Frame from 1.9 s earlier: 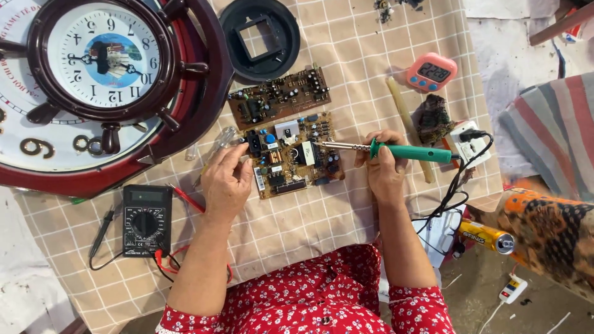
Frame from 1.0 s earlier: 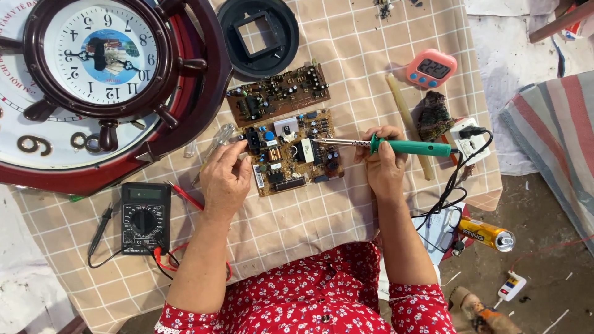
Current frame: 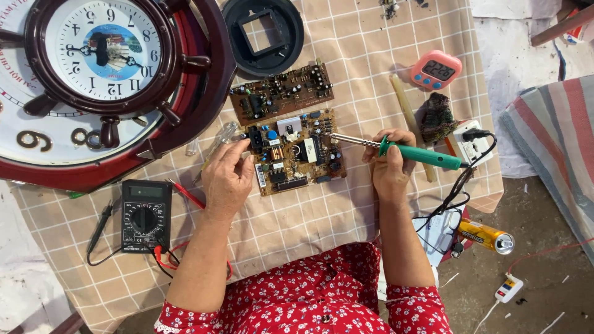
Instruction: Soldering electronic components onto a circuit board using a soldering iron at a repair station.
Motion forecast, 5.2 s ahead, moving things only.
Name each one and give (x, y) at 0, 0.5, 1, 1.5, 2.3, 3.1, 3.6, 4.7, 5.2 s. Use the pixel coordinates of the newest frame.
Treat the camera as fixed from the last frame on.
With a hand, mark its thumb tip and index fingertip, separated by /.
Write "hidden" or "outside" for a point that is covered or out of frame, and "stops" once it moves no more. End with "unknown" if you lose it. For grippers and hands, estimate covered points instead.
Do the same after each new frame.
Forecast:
green-handled soldering iron: (392, 148) (392, 148) (392, 148) (392, 151) (373, 139) stops
left hand: (250, 155)/(249, 142) (250, 154)/(249, 140) (250, 154)/(249, 141) (249, 158)/(248, 144) (248, 159)/(248, 144) (248, 159)/(247, 145) (248, 159)/(249, 145) (258, 153)/(251, 132) (256, 152)/(251, 130)
right hand: (396, 147)/(393, 140) (395, 148)/(391, 141) (394, 148)/(392, 141) (397, 149)/(392, 141) (376, 135)/(372, 128) (372, 133)/(368, 128) (377, 130)/(372, 123) (388, 135)/(380, 128) (382, 139)/(377, 131)

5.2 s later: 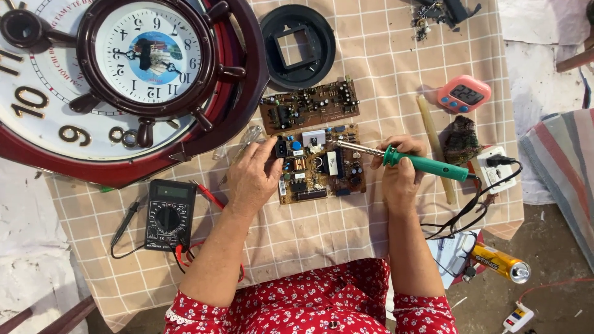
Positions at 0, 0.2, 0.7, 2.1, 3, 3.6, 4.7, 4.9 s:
green-handled soldering iron: (398, 158) (395, 155) (394, 157) (394, 162) (419, 151) (429, 146) (424, 139) (423, 140)
right hand: (408, 159)/(402, 151) (405, 157)/(401, 148) (404, 159)/(400, 151) (396, 162)/(396, 155) (435, 149)/(425, 143) (448, 143)/(435, 137) (431, 138)/(425, 130) (431, 137)/(425, 130)

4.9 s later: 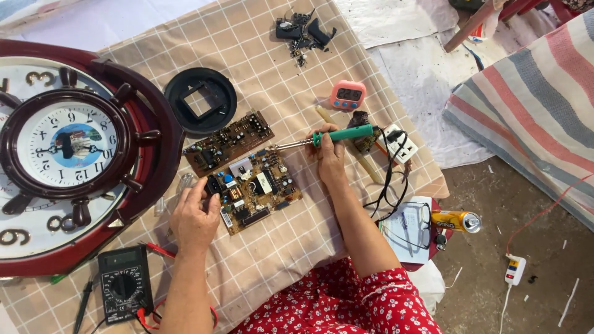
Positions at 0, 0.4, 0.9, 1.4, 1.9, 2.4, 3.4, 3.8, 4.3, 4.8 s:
green-handled soldering iron: (323, 138) (323, 138) (321, 139) (318, 139) (320, 137) (335, 137) (324, 137) (328, 139) (309, 164) (291, 156)
right hand: (326, 134)/(322, 130) (328, 133)/(325, 128) (328, 135)/(324, 131) (324, 133)/(320, 131) (324, 131)/(320, 129) (341, 130)/(335, 127) (328, 130)/(323, 130) (334, 133)/(329, 131) (307, 163)/(308, 156) (279, 156)/(276, 152)

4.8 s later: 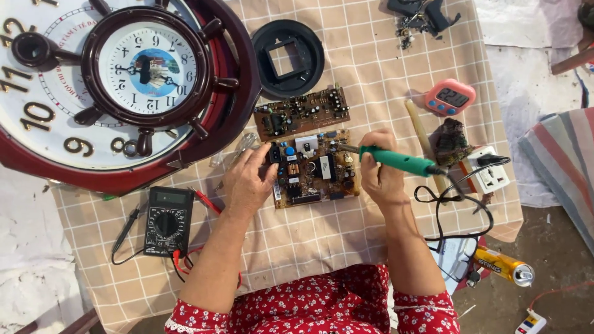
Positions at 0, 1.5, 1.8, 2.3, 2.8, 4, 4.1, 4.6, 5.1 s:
green-handled soldering iron: (381, 156) (376, 164) (373, 170) (367, 168) (359, 163) (362, 160) (363, 160) (369, 166) (366, 169)
right hand: (369, 152)/(362, 146) (377, 166)/(374, 158) (371, 173)/(369, 164) (367, 171)/(369, 162) (368, 163)/(360, 156) (365, 156)/(369, 153) (366, 156)/(369, 154) (372, 164)/(374, 160) (366, 170)/(369, 164)

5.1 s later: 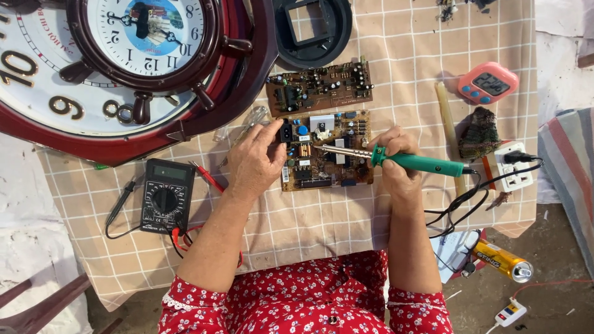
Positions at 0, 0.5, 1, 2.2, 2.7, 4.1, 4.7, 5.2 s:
green-handled soldering iron: (388, 159) (390, 159) (389, 157) (382, 165) (382, 159) (385, 184) stops
right hand: (388, 160)/(392, 153) (392, 161)/(392, 155) (388, 159)/(390, 154) (380, 171)/(382, 166) (382, 160)/(385, 153) (382, 190)/(386, 185) stops

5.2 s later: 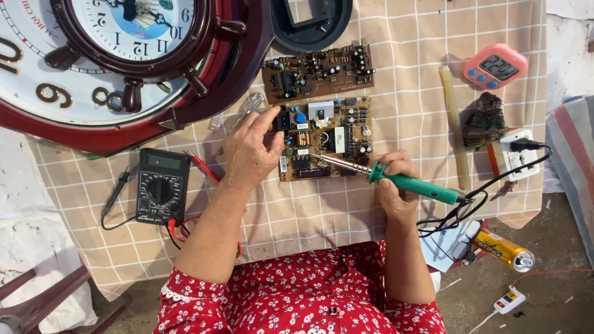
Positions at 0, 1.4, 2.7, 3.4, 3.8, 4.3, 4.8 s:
green-handled soldering iron: (387, 177) (408, 189) (397, 187) (422, 193) (422, 188) (419, 185) (431, 182)
right hand: (385, 179)/(388, 175) (408, 194)/(412, 190) (395, 191)/(400, 188) (425, 196)/(428, 193) (428, 188)/(431, 188) (427, 186)/(429, 186) (438, 178)/(439, 181)

